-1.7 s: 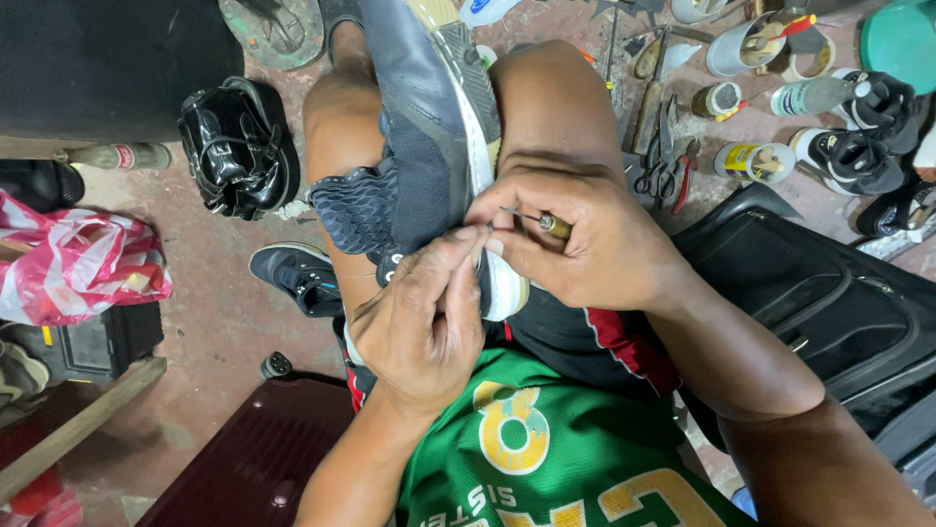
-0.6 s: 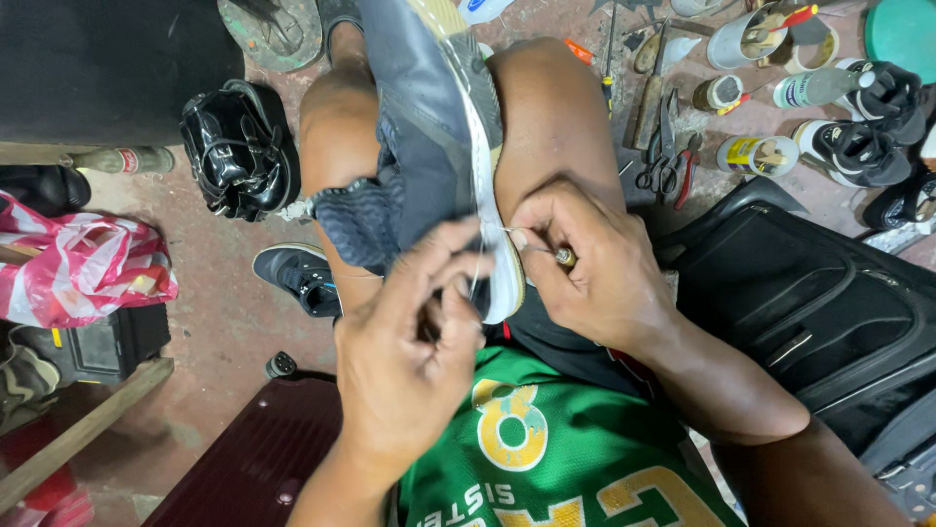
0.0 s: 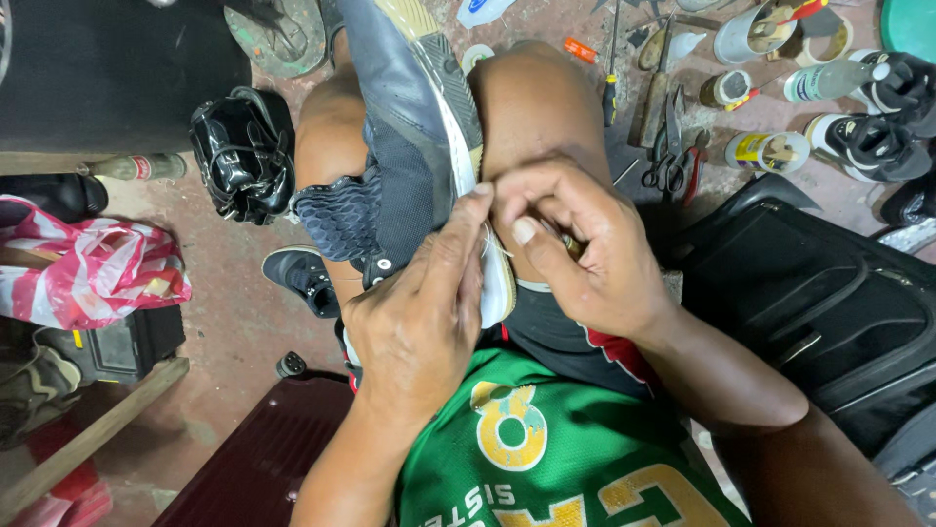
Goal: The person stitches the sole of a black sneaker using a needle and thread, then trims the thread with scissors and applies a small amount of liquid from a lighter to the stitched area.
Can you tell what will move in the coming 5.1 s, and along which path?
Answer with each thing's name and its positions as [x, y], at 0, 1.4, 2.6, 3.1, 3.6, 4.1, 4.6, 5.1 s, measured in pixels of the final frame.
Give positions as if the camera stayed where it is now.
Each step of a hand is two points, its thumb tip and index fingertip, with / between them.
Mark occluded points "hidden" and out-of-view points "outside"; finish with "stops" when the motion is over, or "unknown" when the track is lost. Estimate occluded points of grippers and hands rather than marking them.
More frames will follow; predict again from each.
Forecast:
black sneaker with white and tan sole: [420, 146] [418, 152] [411, 153] [410, 158] [408, 155] [409, 156] [420, 173] [436, 172]
wooden-handled stitching awl: [570, 244] [546, 218] [505, 254] [493, 256] [508, 264] [499, 270] [517, 283] [527, 283]
white stitching thread: [494, 242] [487, 198] [482, 179] [483, 179] [482, 179] [485, 179] [471, 265] [501, 250]
left hand: [472, 243]/[478, 191] [466, 264]/[472, 193] [442, 284]/[453, 171] [445, 282]/[453, 173] [447, 282]/[455, 171] [447, 280]/[457, 176] [338, 309]/[352, 288] [410, 284]/[393, 299]
right hand: [521, 226]/[508, 204] [500, 182]/[509, 173] [541, 268]/[518, 237] [524, 272]/[504, 244] [508, 271]/[495, 197] [496, 285]/[490, 198] [474, 320]/[485, 196] [460, 334]/[498, 205]

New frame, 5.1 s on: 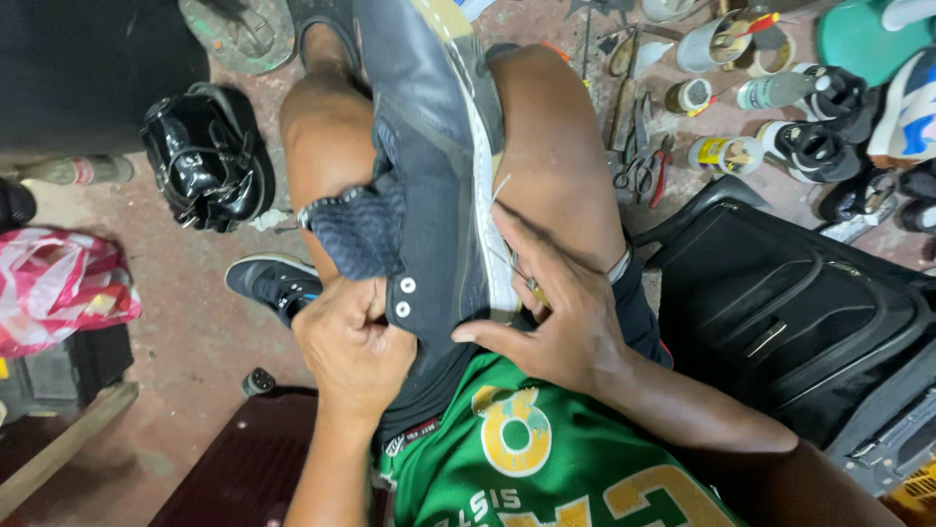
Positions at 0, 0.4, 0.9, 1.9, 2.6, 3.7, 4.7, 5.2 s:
wooden-handled stitching awl: [531, 284] [532, 275] [528, 274] [534, 275] [525, 277] [479, 276] [553, 246] [547, 246]
white stitching thread: [502, 252] [513, 253] [344, 313] [511, 252] [496, 250] hidden hidden hidden
left hand: [409, 289]/[392, 305] [395, 294]/[371, 328] [295, 320]/[283, 374] [406, 302]/[384, 323] [349, 307]/[343, 298] [430, 288]/[427, 275] [429, 295]/[427, 297] [433, 320]/[426, 276]
right hand: [463, 339]/[501, 207] [456, 329]/[499, 193] [454, 333]/[500, 194] [450, 329]/[504, 191] [452, 331]/[502, 196] [491, 271]/[483, 243] [522, 234]/[534, 225] [514, 239]/[528, 235]

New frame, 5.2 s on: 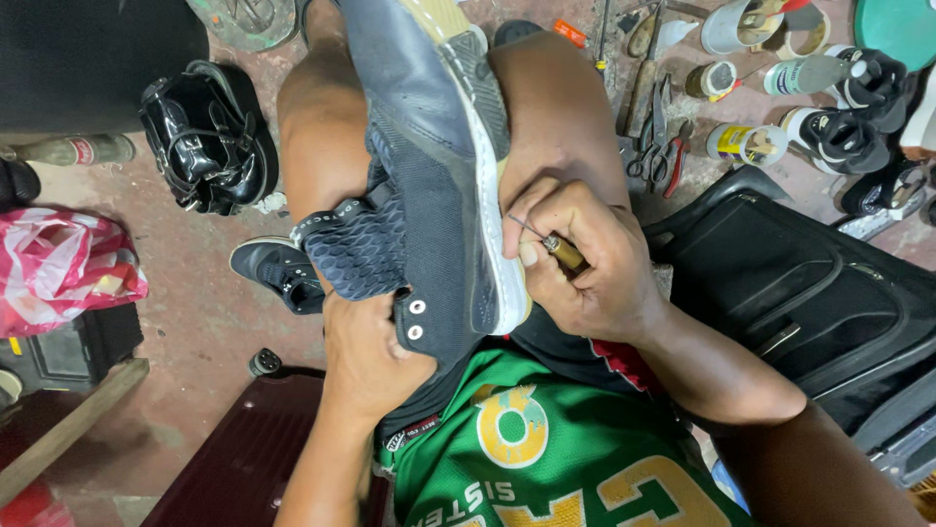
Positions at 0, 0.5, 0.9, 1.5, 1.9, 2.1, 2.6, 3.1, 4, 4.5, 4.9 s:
black sneaker with white and tan sole: [436, 173] [435, 173] [431, 164] [455, 159] [434, 94] [447, 57] [535, 75] [512, 107] [499, 88] [481, 92] [469, 93]
wooden-handled stitching awl: [557, 247] [537, 253] [541, 252] [605, 238] hidden hidden hidden hidden hidden hidden hidden
white stitching thread: hidden hidden hidden [543, 226] [406, 249] [336, 261] stops
left hand: [438, 318]/[431, 273] [455, 275]/[442, 233] [445, 270]/[432, 221] [430, 290]/[413, 273] [389, 211]/[379, 151] [371, 199]/[367, 138] [276, 162]/[161, 114] [371, 157]/[371, 118] [485, 196]/[481, 178] [490, 227]/[491, 173] [479, 211]/[478, 156]
right hand: [523, 239]/[538, 236] [510, 240]/[522, 237] [511, 243]/[522, 243] [572, 232]/[571, 241] [545, 304]/[544, 130] [558, 218]/[527, 91] [630, 121]/[511, 132] [591, 123]/[499, 142] [536, 196]/[541, 123] [526, 215]/[556, 111] [517, 204]/[544, 107]

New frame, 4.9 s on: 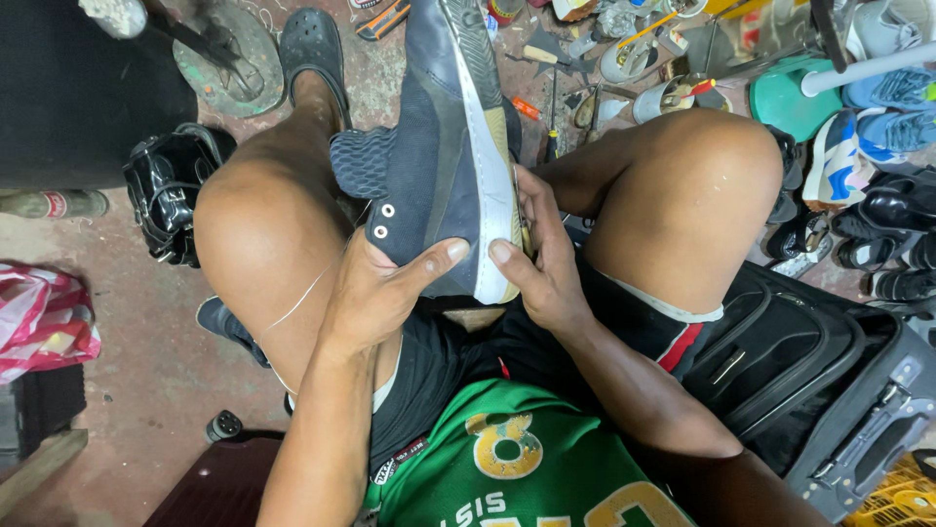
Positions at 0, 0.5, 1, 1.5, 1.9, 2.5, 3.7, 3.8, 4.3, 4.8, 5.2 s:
black sneaker with white and tan sole: [450, 154] [443, 175] [351, 84] [294, 132] [301, 56] [333, 46] [519, 143] [510, 140] [488, 156] stops
wooden-handled stitching awl: hidden [526, 205] [630, 203] hidden hidden hidden hidden hidden hidden hidden hidden
large metal scissors: [606, 195] [606, 195] [606, 195] [606, 195] [606, 195] [607, 184] [600, 65] [603, 70] [580, 106] [568, 119] [585, 116]
white stitching thread: [297, 300] [297, 300] [297, 300] [297, 300] [297, 300] [297, 300] [297, 300] [297, 300] [297, 300] [297, 300] [395, 180]
left hand: [461, 251]/[459, 205] [438, 261]/[421, 190] [324, 138]/[316, 101] [241, 131]/[305, 179] [309, 177]/[279, 142] [389, 138]/[365, 105] [539, 342]/[570, 264] [492, 320]/[534, 221] [506, 292]/[475, 266] [419, 292]/[394, 297] [410, 214]/[412, 194]
right hand: [493, 245]/[512, 167] [534, 244]/[533, 177] [639, 166]/[629, 151] [551, 149]/[540, 148] [593, 187]/[621, 177] [589, 167]/[584, 182] [574, 189]/[597, 202] [570, 198]/[577, 197] [562, 189]/[558, 214] [561, 204]/[572, 229] [557, 203]/[570, 208]

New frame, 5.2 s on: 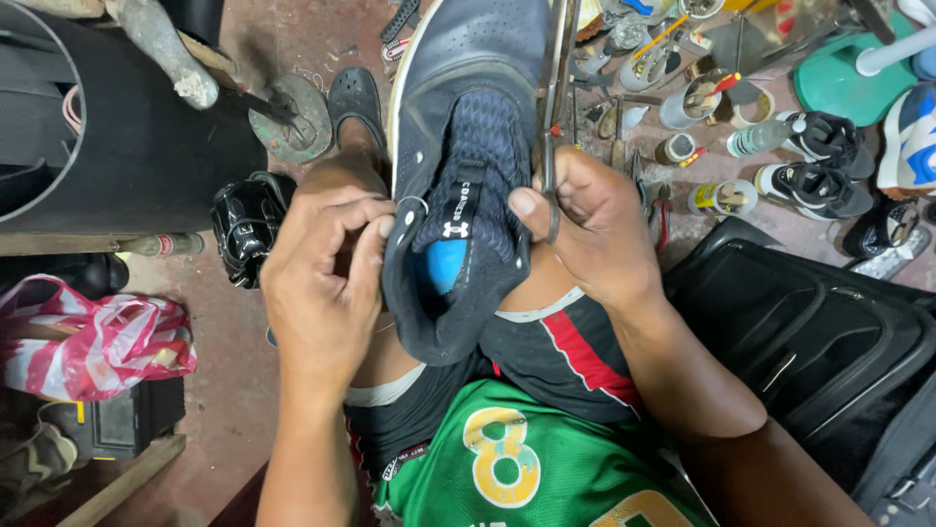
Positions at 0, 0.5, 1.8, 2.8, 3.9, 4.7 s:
black sneaker with white and tan sole: [461, 168] [469, 166] [434, 199] [414, 210] [410, 217] [430, 205]
large metal scissors: [553, 124] [462, 136] [485, 115] [595, 361] [590, 319] [682, 248]
white stitching thread: [409, 202] [435, 183] [392, 287] [416, 319] [377, 301] [334, 336]
left hand: [384, 215]/[382, 199] [383, 220]/[363, 164] [399, 321]/[332, 323] [449, 349]/[393, 378] [357, 323]/[327, 369] [478, 369]/[459, 324]
right hand: [516, 199]/[533, 204] [518, 220]/[526, 193] [465, 189]/[483, 187] [659, 445]/[664, 441] [641, 343]/[628, 368] [724, 342]/[662, 314]

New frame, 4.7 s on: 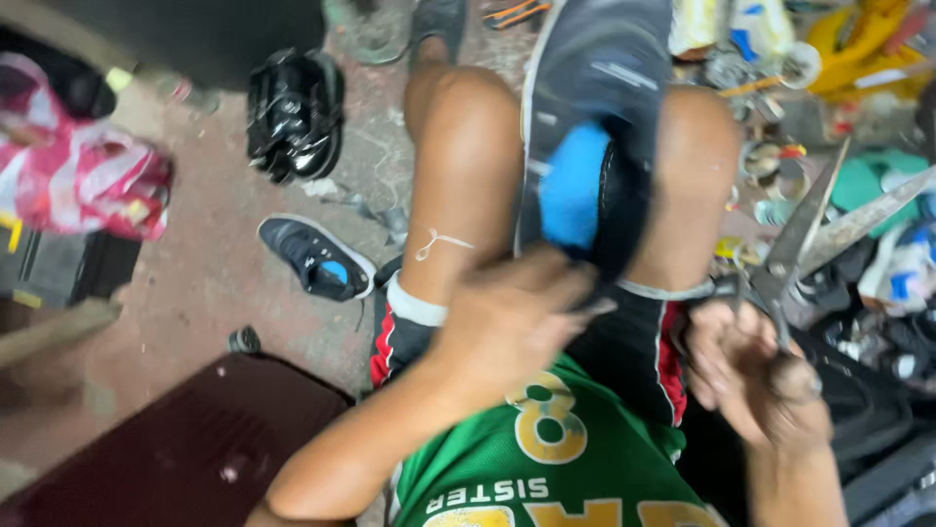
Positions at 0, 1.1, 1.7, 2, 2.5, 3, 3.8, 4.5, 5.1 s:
black sneaker with white and tan sole: [592, 146] [468, 145] [457, 153] [464, 152] [462, 151] [468, 156] [434, 199] [513, 31] [500, 27]
large metal scissors: [775, 278] [634, 99] [553, 312] [552, 283] [552, 267] [555, 276] [628, 254] [665, 243] [670, 206]
left hand: [578, 324]/[584, 273] [434, 252]/[417, 214] [405, 244]/[401, 237] [420, 244]/[415, 236] [428, 250]/[421, 239] [400, 254]/[398, 247] [395, 283]/[395, 221] [475, 58]/[448, 5] [479, 14]/outside
right hand: [809, 371]/[733, 332] [580, 182]/[568, 165] [561, 386]/[608, 363] [573, 339]/[608, 321] [594, 304]/[610, 298] [596, 317]/[622, 305] [667, 258]/[655, 244] [665, 229]/[677, 232] [675, 172]/[673, 186]

